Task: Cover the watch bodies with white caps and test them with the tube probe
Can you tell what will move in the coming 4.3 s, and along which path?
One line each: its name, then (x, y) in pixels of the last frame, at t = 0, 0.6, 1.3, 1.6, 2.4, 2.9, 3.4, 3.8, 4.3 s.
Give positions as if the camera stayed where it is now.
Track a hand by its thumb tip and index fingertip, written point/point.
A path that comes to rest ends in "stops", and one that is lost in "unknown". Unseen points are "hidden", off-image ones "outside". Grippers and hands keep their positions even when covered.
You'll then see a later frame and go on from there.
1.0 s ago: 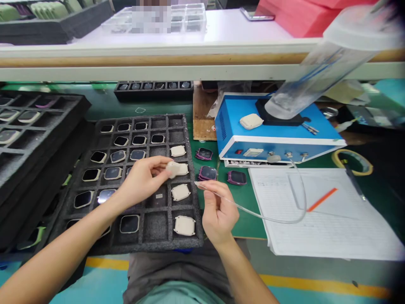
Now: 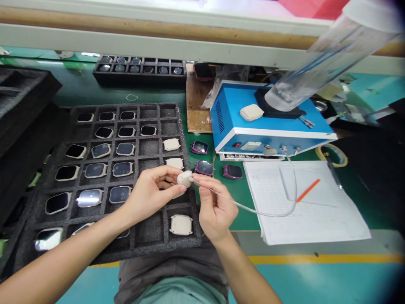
clear tube probe: (268, 215) (268, 213) (271, 211) (271, 213) (272, 211) (275, 218) (277, 218) (279, 221) (274, 217)
smartwatch body: (185, 178) (184, 177) (188, 176) (186, 178) (189, 176) (168, 122) (170, 125) stops
smartwatch body: (148, 130) (148, 130) (148, 130) (148, 130) (148, 130) (159, 141) (173, 156) (187, 172) (186, 172)
left hand: (189, 189)/(187, 179) (189, 188)/(188, 176) (189, 187)/(186, 175) (190, 188)/(186, 175) (189, 186)/(186, 174) (165, 127)/(173, 123) (147, 131)/(150, 129) (191, 175)/(184, 166) (194, 179)/(185, 166)

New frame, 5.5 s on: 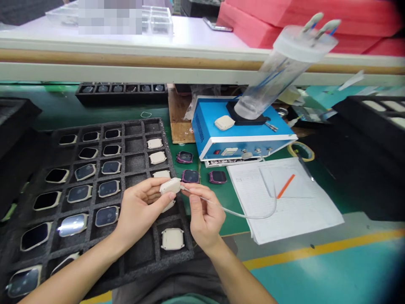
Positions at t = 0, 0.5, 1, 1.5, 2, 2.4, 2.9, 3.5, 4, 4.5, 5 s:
clear tube probe: (252, 218) (253, 217) (253, 217) (253, 216) (253, 216) (253, 216) (253, 215) (257, 221) (259, 225) (264, 232) (259, 223)
black foam compartment tray: (106, 193) (106, 193) (106, 193) (106, 193) (106, 193) (106, 193) (106, 193) (106, 193) (106, 193) (95, 211) (107, 199)
smartwatch body: (170, 187) (171, 186) (169, 188) (171, 186) (171, 187) (171, 187) (171, 186) (147, 127) stops
smartwatch body: (106, 258) (106, 258) (106, 258) (106, 258) (106, 258) (106, 258) (106, 258) (106, 258) (106, 258) (113, 253) (120, 248)
left hand: (180, 194)/(173, 181) (180, 194)/(172, 181) (179, 194)/(172, 181) (180, 194)/(171, 181) (180, 194)/(172, 181) (180, 194)/(171, 181) (179, 194)/(171, 183) (149, 124)/(149, 122) (148, 133)/(149, 121) (143, 273)/(143, 216) (118, 260)/(123, 248)
right hand: (193, 197)/(187, 192) (192, 196)/(186, 192) (191, 196)/(186, 193) (191, 195)/(186, 191) (191, 195)/(186, 191) (191, 195)/(185, 191) (191, 195)/(184, 192) (193, 199)/(186, 196) (192, 200)/(185, 196) (200, 201)/(195, 195) (197, 202)/(195, 200)

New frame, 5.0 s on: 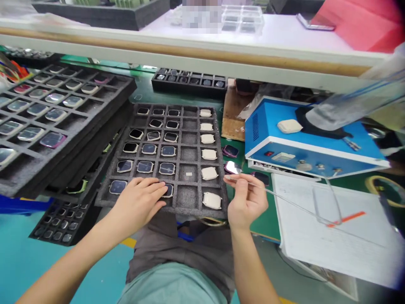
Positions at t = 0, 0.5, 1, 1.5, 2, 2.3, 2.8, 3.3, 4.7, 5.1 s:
smartwatch body: (166, 191) (210, 174) (215, 173) (215, 173) (214, 173) (214, 172) (213, 170) stops
left hand: (165, 196)/(168, 192) (209, 179)/(207, 171) (216, 180)/(215, 170) (216, 180)/(216, 170) (216, 180)/(216, 170) (216, 179)/(216, 169) (218, 178)/(214, 168) (219, 177)/(215, 166) (216, 177)/(215, 167) (216, 177)/(215, 167)
right hand: (242, 178)/(238, 177) (236, 181)/(232, 177) (229, 181)/(228, 175) (229, 181)/(228, 175) (229, 180)/(226, 176) (229, 179)/(225, 175) (230, 176)/(225, 173) stops

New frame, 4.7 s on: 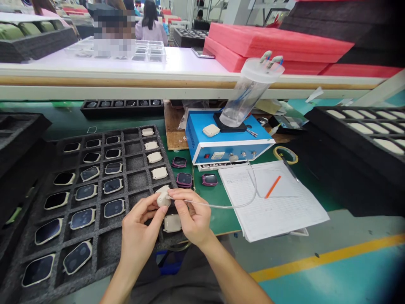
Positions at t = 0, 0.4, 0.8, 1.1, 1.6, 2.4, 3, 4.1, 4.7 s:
clear tube probe: (235, 206) (235, 206) (242, 219) (245, 218) (240, 215) (235, 212) (234, 212) (235, 209) (235, 208)
smartwatch body: (163, 198) (163, 198) (148, 229) (150, 237) stops
smartwatch body: (114, 208) (114, 208) (114, 208) (126, 206) (149, 204) (158, 198) stops
left hand: (167, 206)/(164, 195) (167, 206)/(164, 194) (144, 227)/(152, 218) (129, 225)/(140, 217) (147, 205)/(145, 193) (163, 205)/(154, 196) (163, 206)/(156, 196) (163, 205)/(153, 195) (163, 205)/(153, 194)
right hand: (177, 201)/(171, 200) (177, 201)/(171, 199) (185, 206)/(180, 203) (185, 206)/(180, 204) (182, 206)/(176, 204) (180, 204)/(174, 201) (180, 204)/(174, 200) (177, 201)/(170, 199) (177, 201)/(170, 198)

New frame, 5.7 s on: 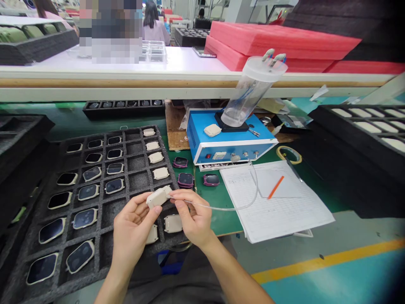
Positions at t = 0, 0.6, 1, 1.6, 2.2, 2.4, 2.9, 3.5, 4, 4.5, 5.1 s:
clear tube probe: (237, 209) (238, 209) (243, 214) (242, 217) (240, 215) (239, 215) (238, 215) (238, 215) (239, 211) stops
smartwatch body: (159, 197) (159, 196) (141, 201) stops
smartwatch body: (115, 186) (115, 186) (115, 186) (114, 188) (165, 200) stops
left hand: (164, 205)/(154, 195) (164, 205)/(154, 195) (144, 203)/(139, 195) (115, 192)/(118, 186) (167, 205)/(165, 193) stops

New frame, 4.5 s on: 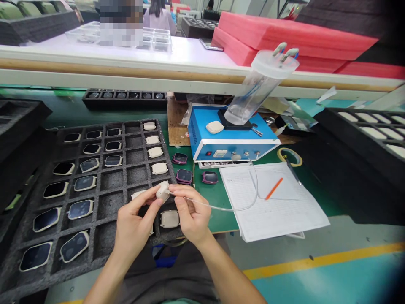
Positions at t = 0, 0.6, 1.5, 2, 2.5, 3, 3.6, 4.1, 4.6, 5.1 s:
clear tube probe: (237, 210) (236, 210) (236, 210) (237, 210) (239, 216) (242, 217) (236, 215) (233, 213) (232, 211) (234, 209)
smartwatch body: (163, 192) (163, 192) (162, 192) (163, 191) (140, 178) stops
smartwatch body: (113, 160) (113, 160) (113, 160) (113, 160) (113, 160) (114, 162) (162, 194) stops
left hand: (163, 198)/(160, 187) (163, 198)/(161, 187) (163, 198)/(161, 186) (163, 199)/(161, 186) (136, 179)/(147, 171) (121, 161)/(117, 158) (163, 200)/(164, 190) stops

